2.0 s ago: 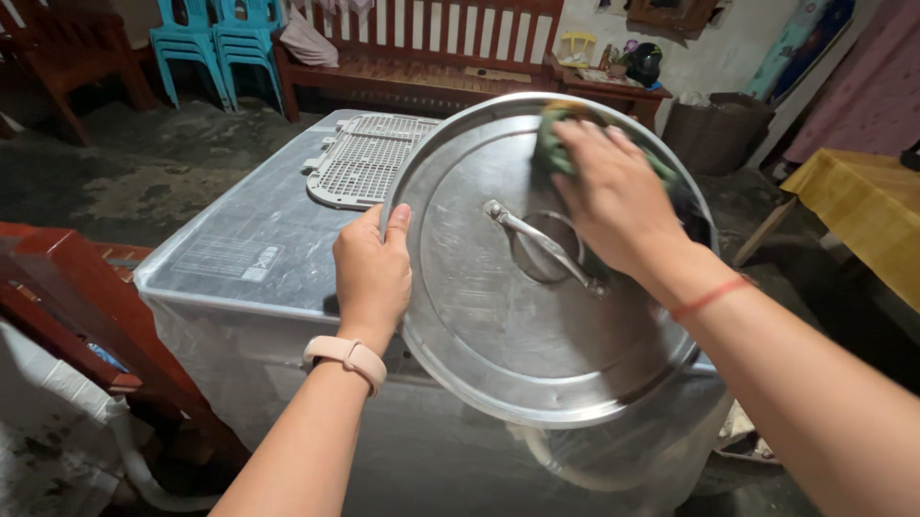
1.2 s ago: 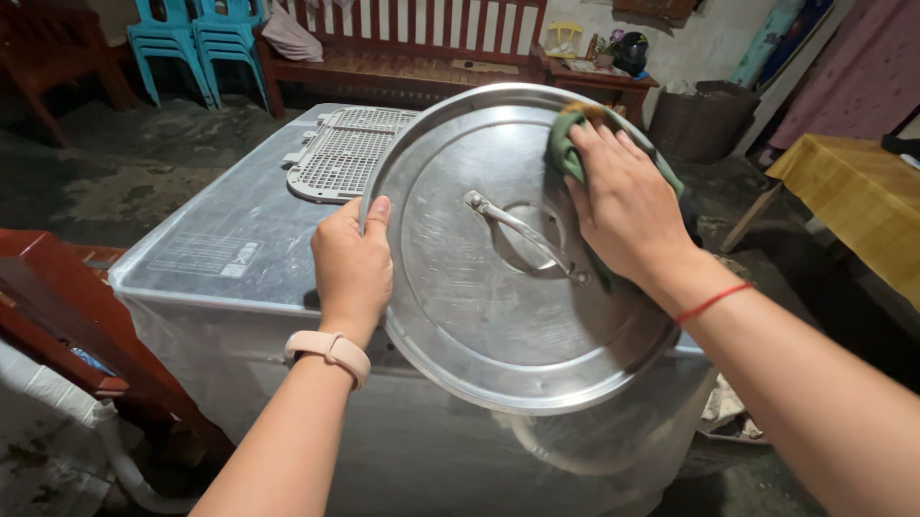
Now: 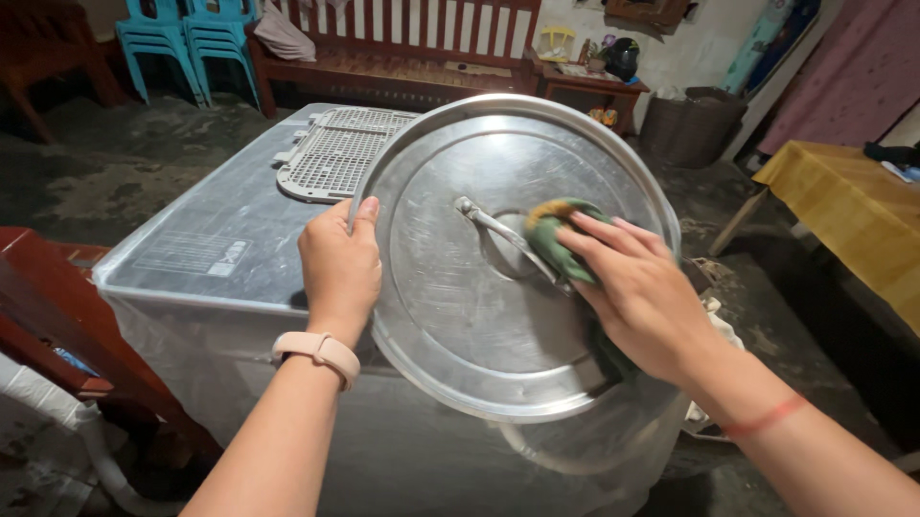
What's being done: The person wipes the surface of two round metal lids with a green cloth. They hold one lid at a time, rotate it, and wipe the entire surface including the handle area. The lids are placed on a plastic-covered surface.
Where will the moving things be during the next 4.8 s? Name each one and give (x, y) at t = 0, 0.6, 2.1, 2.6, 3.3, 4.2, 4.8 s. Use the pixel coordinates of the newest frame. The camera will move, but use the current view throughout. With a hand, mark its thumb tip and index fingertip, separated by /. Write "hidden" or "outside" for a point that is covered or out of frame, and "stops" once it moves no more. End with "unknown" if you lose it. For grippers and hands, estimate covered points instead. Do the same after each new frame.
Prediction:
green cloth with yellow patch: (582, 266) (504, 224) (492, 218) (470, 218) (570, 199) (560, 240) (544, 324)
left hand: (373, 199)/(374, 227) (374, 201)/(376, 219) (379, 202)/(380, 225) (357, 180)/(367, 237) (380, 201)/(381, 221) (377, 201)/(376, 233) (371, 200)/(375, 228)
right hand: (573, 282)/(557, 234) (492, 216)/(484, 150) (469, 220)/(475, 170) (413, 238)/(402, 180) (551, 192)/(573, 137) (533, 234)/(517, 198) (492, 337)/(478, 281)

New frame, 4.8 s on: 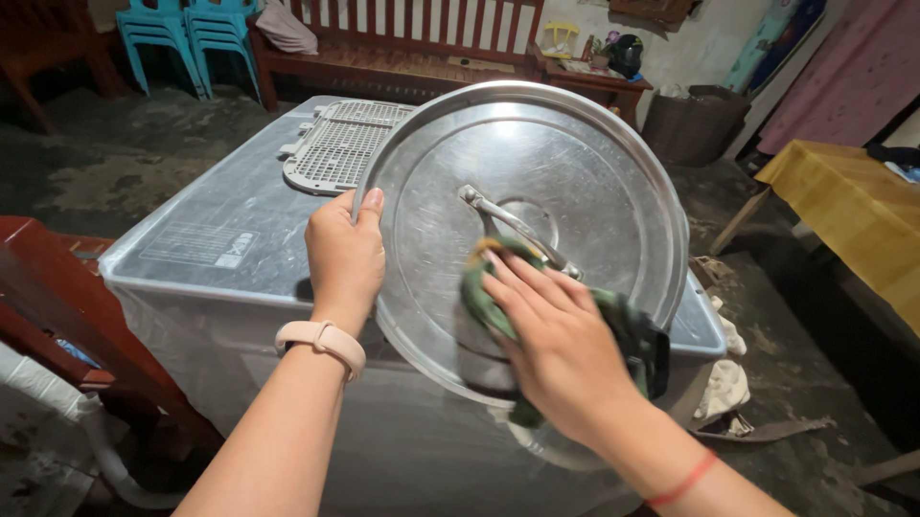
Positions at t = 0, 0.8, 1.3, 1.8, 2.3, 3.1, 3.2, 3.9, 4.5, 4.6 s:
round metal lid with handle: (520, 241) (518, 225) (558, 280) (540, 264) (543, 270) (540, 266) (542, 266) (546, 263) (539, 264) (538, 263)
green cloth with yellow patch: (553, 319) (652, 275) (619, 146) (502, 183) (575, 193) (594, 199) (609, 205) (483, 185) (522, 196) (516, 196)
left hand: (377, 190)/(380, 220) (372, 187)/(384, 203) (407, 190)/(428, 193) (395, 194)/(415, 194) (404, 199)/(418, 205) (405, 200)/(417, 192) (406, 201)/(418, 197) (403, 199)/(414, 191) stops
right hand: (500, 332)/(487, 275) (645, 251)/(677, 199) (616, 145)/(593, 107) (475, 251)/(427, 216) (516, 191)/(541, 131) (553, 195)/(590, 147) (572, 197)/(606, 153) (428, 197)/(430, 132) (469, 212)/(468, 160) (450, 225)/(449, 166)

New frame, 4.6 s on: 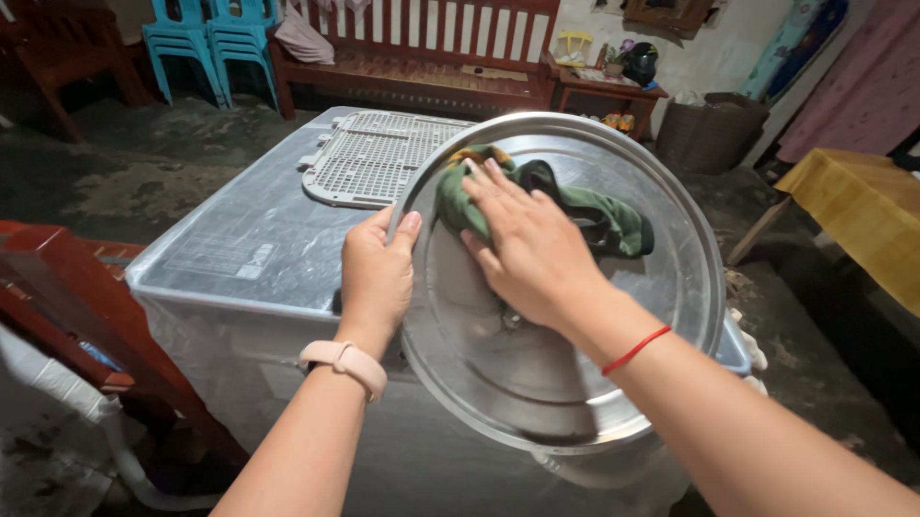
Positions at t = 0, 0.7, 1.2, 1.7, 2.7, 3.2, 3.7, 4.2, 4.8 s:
green cloth with yellow patch: (535, 210) (640, 234) (625, 242) (584, 294) (562, 325) (622, 319) (648, 291) (641, 288) (590, 221)
right hand: (468, 239)/(468, 180) (626, 222)/(642, 182) (609, 235)/(598, 188) (543, 297)/(524, 255) (496, 372)/(485, 299) (577, 345)/(581, 278) (596, 304)/(630, 242) (593, 307)/(618, 241) (545, 221)/(550, 169)

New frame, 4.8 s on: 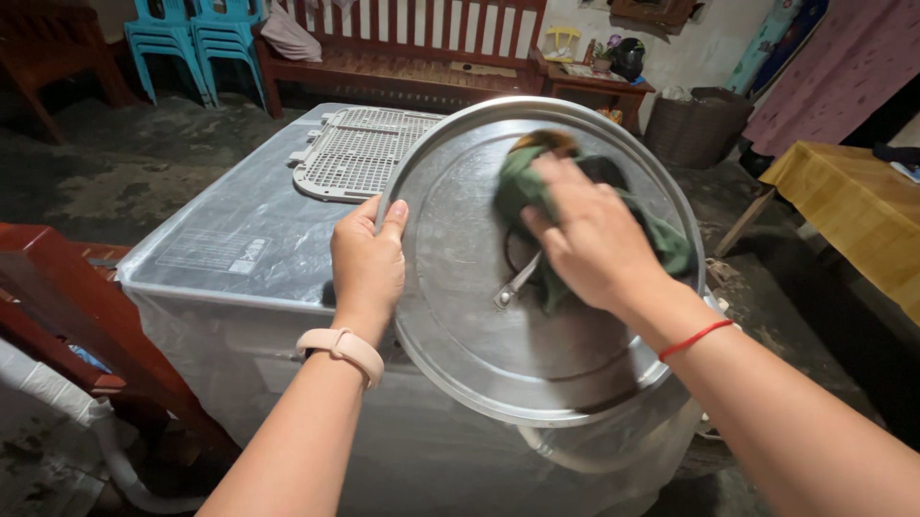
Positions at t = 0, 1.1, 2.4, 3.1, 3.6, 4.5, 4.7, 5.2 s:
green cloth with yellow patch: (575, 213) (641, 216) (516, 187) (527, 188) (628, 228) (614, 302) (601, 261) (622, 320)
left hand: (402, 203)/(410, 199) (403, 203)/(413, 197) (389, 189)/(408, 192) (398, 197)/(414, 202) stops
right hand: (531, 213)/(536, 162) (604, 218)/(635, 175) (481, 212)/(456, 163) (479, 182)/(479, 137) (595, 218)/(617, 175) (573, 311)/(577, 253) (550, 262)/(563, 202) (584, 338)/(593, 265)

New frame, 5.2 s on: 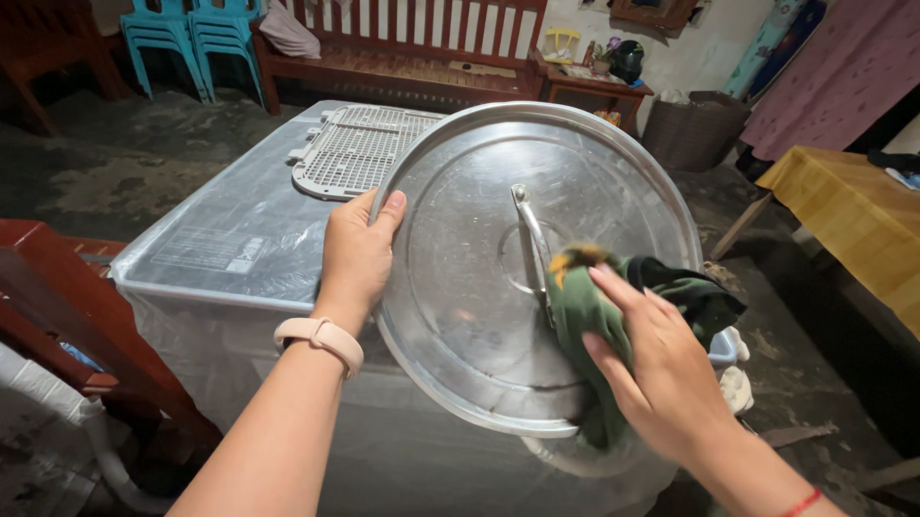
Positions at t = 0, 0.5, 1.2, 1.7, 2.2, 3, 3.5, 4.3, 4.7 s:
round metal lid with handle: (538, 266) (539, 266) (537, 264) (545, 261) (541, 283) stops
green cloth with yellow patch: (627, 323) (636, 276) (646, 245) (673, 242) (590, 198) (551, 200) (606, 189) (549, 181) (512, 192)
left hand: (402, 194)/(415, 204) (401, 196)/(412, 208) (398, 196)/(410, 199) (395, 193)/(407, 190) (411, 203)/(423, 197) stops
right hand: (588, 341)/(598, 268) (589, 283)/(631, 215) (604, 252)/(650, 185) (681, 272)/(660, 204) (558, 229)/(518, 163) (501, 218)/(497, 150) (568, 181)/(593, 124) (495, 179)/(514, 116) (475, 213)/(474, 158)

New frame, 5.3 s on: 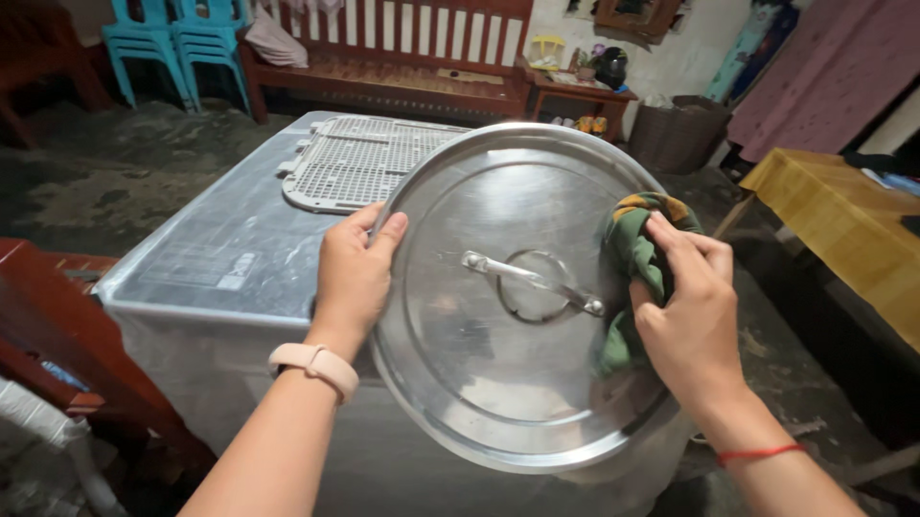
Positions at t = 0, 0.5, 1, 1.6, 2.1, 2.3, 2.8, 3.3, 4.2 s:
green cloth with yellow patch: (644, 266) (620, 190) (487, 212) (515, 216) (611, 231) (622, 242) (555, 275) (513, 326) (527, 278)
right hand: (637, 287)/(651, 221) (627, 212)/(596, 168) (461, 268)/(431, 201) (470, 245)/(453, 190) (593, 232)/(603, 187) (596, 239)/(606, 195) (535, 263)/(524, 225) (459, 333)/(456, 289) (458, 296)/(463, 218)

